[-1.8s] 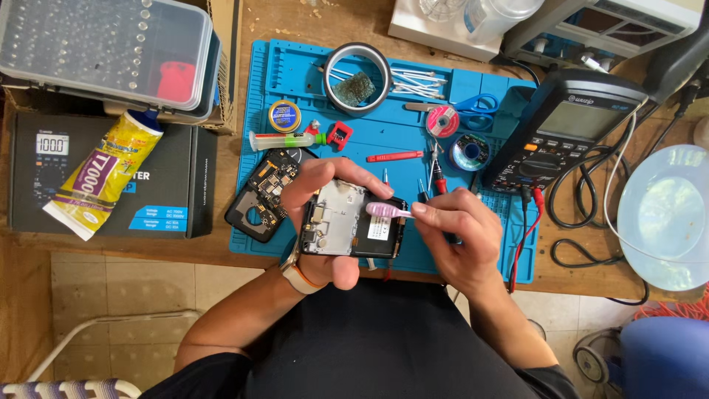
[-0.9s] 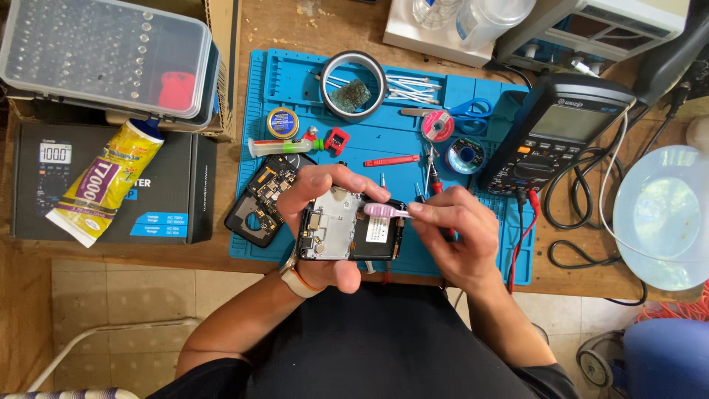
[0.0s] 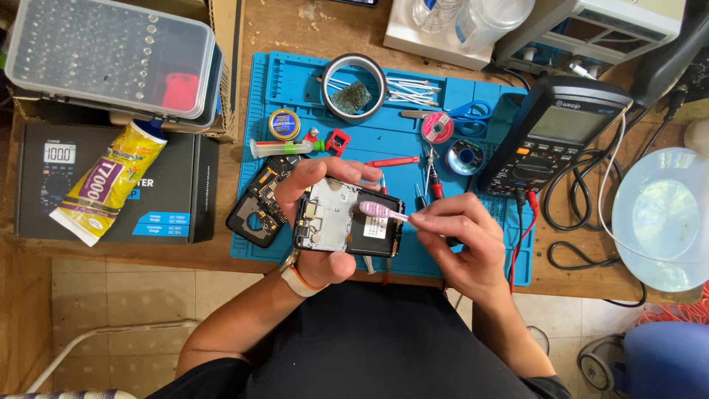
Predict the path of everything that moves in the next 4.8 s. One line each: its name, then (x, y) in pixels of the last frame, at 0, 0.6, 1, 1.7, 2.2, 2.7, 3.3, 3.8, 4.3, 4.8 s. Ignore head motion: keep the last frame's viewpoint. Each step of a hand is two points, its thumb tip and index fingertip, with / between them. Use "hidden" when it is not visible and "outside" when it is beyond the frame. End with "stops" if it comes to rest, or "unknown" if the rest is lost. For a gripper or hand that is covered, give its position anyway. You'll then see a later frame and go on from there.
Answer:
pink and white toothbrush: (407, 218) (406, 218) (405, 214) (403, 220) (413, 224) (394, 238) (397, 240) (398, 230) (390, 237) (389, 231)
left hand: (353, 284)/(318, 170) (351, 282)/(317, 167) (353, 293)/(317, 169) (347, 286)/(319, 164) (340, 281)/(331, 163) (328, 282)/(318, 159) (331, 280)/(316, 160) (326, 275)/(316, 156) (318, 266)/(315, 151) (313, 260)/(318, 146)
right hand: (421, 234)/(414, 223) (416, 233)/(411, 226) (415, 222)/(411, 215) (412, 229)/(410, 222) (421, 232)/(419, 224) (401, 247)/(399, 238) (405, 247)/(403, 239) (406, 238)/(404, 230) (397, 244)/(395, 239) (396, 238)/(392, 231)

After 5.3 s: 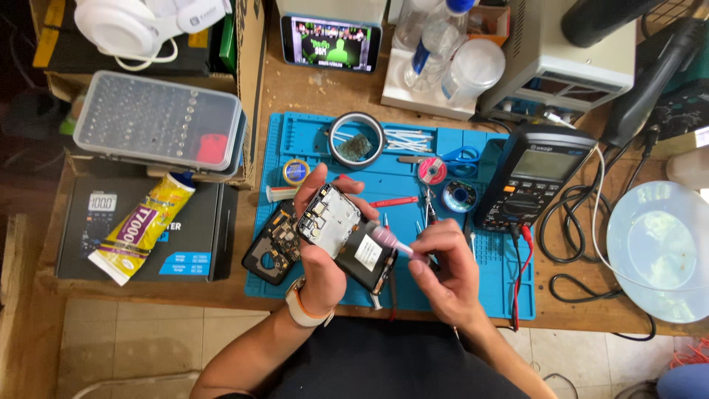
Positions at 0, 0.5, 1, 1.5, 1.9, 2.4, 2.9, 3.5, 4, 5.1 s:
opened smartphone chassis: (347, 238) (346, 231) (343, 231) (336, 230) (336, 232) (334, 229) (335, 224) (342, 231) (341, 233) (355, 244)
pink and white toothbrush: (410, 253) (426, 236) (413, 228) (404, 238) (403, 240) (420, 249) (425, 258) (413, 272) (420, 263) (431, 214)
left hand: (307, 270)/(320, 173) (298, 229)/(343, 170) (293, 219)/(346, 164) (281, 226)/(327, 161) (278, 225)/(328, 164) (280, 201)/(331, 160) (288, 193)/(342, 156) (301, 193)/(358, 170) (298, 198)/(356, 169) (315, 208)/(379, 179)
right hand: (416, 264)/(412, 253) (433, 250)/(425, 240) (422, 243)/(423, 230) (412, 249)/(413, 244) (410, 250)/(414, 248) (436, 252)/(429, 246) (432, 257)/(438, 252) (414, 280)/(422, 264) (423, 269)/(430, 253) (437, 225)/(444, 212)

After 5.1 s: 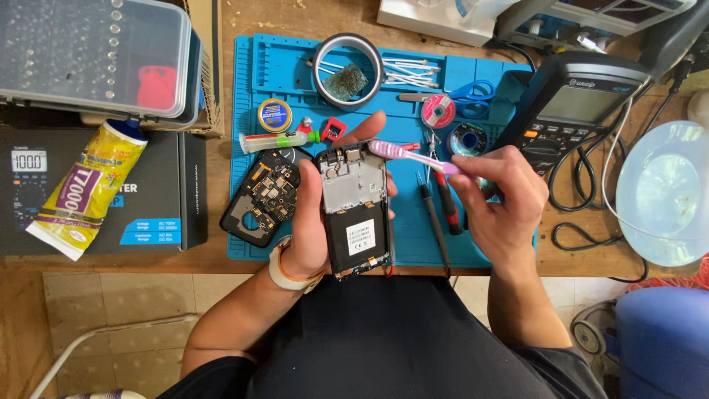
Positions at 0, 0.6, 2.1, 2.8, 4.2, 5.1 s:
opened smartphone chassis: (356, 209) (357, 211) (355, 209) (355, 204) (398, 213) (377, 235)
pink and white toothbrush: (443, 167) (443, 172) (390, 190) (382, 200) (465, 217) (465, 217)
left hand: (303, 168)/(381, 125) (307, 171)/(383, 120) (303, 171)/(368, 114) (300, 183)/(343, 115) (348, 181)/(382, 150) (332, 204)/(377, 170)
right hand: (451, 181)/(459, 165) (451, 186)/(458, 173) (397, 207)/(399, 197) (388, 218)/(390, 210) (504, 219)/(507, 215) (490, 226)/(505, 223)

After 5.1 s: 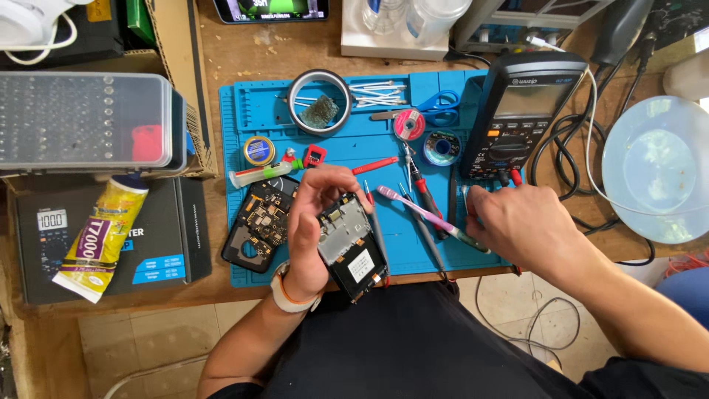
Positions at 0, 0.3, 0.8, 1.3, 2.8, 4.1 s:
white cotton swab: (466, 199) (464, 200) (437, 214) (401, 232) (405, 223) (389, 218)
left hand: (301, 223)/(345, 188) (280, 211)/(339, 184) (286, 202)/(342, 184) (276, 200)/(331, 179) (294, 203)/(335, 182) (296, 203)/(335, 180)
right hand: (478, 226)/(491, 222) (473, 224)/(485, 218) (469, 232)/(469, 226) (399, 199)/(399, 206) (415, 238)/(423, 236) (385, 224)/(393, 222)

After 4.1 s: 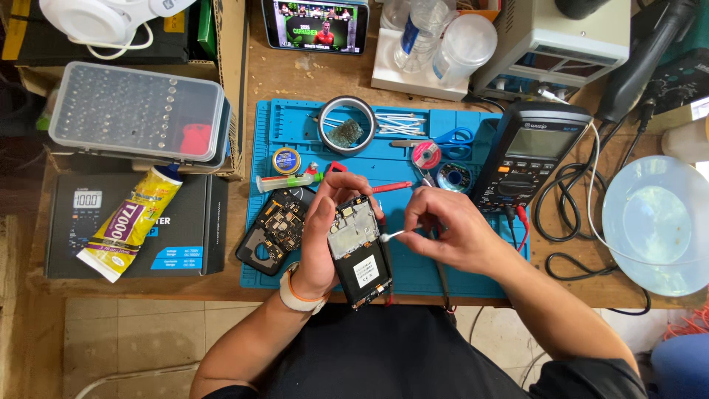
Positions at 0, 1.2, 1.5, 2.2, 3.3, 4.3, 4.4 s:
opened smartphone chassis: (358, 250) (360, 256) (363, 257) (382, 270) (385, 279) stops
white cotton swab: (403, 233) (417, 210) (418, 222) (442, 207) (445, 231) (448, 243) (447, 243)
left hand: (324, 206)/(358, 192) (321, 200)/(368, 192) (326, 199)/(372, 192) (376, 230)/(417, 194) (401, 258)/(433, 209) (404, 268)/(437, 211) (404, 270)/(437, 212)
right hand: (399, 238)/(407, 236) (413, 215)/(413, 209) (411, 225)/(425, 224) (426, 205)/(437, 205) (425, 212)/(448, 232) (428, 215)/(453, 245) (429, 214)/(452, 246)

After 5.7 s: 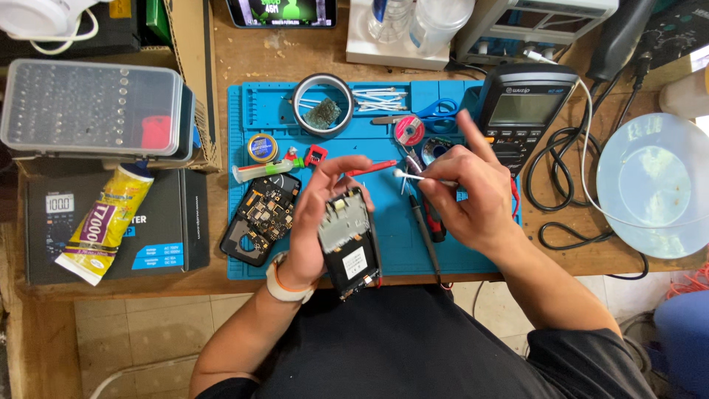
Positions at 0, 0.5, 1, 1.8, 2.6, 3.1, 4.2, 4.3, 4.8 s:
opened smartphone chassis: (349, 244) (350, 246) (354, 248) (355, 251) (364, 245) (368, 245) (350, 243) (351, 243) (358, 245)
white cotton swab: (421, 178) (388, 197) (383, 200) (386, 195) (380, 205) (384, 203) (398, 190) (391, 199) (362, 212)
left hand: (313, 200)/(362, 162) (309, 191)/(366, 168) (311, 191)/(368, 172) (312, 192)/(370, 173) (329, 203)/(365, 171) (342, 210)/(369, 174) (304, 181)/(359, 167) (303, 181)/(360, 167) (315, 188)/(367, 171)
right hand: (425, 181)/(424, 181) (397, 198)/(397, 196) (392, 199)/(393, 202) (394, 193)/(400, 199) (395, 206)/(391, 204) (393, 209)/(397, 200) (410, 195)/(398, 186) (406, 200)/(388, 193) (372, 214)/(370, 211)

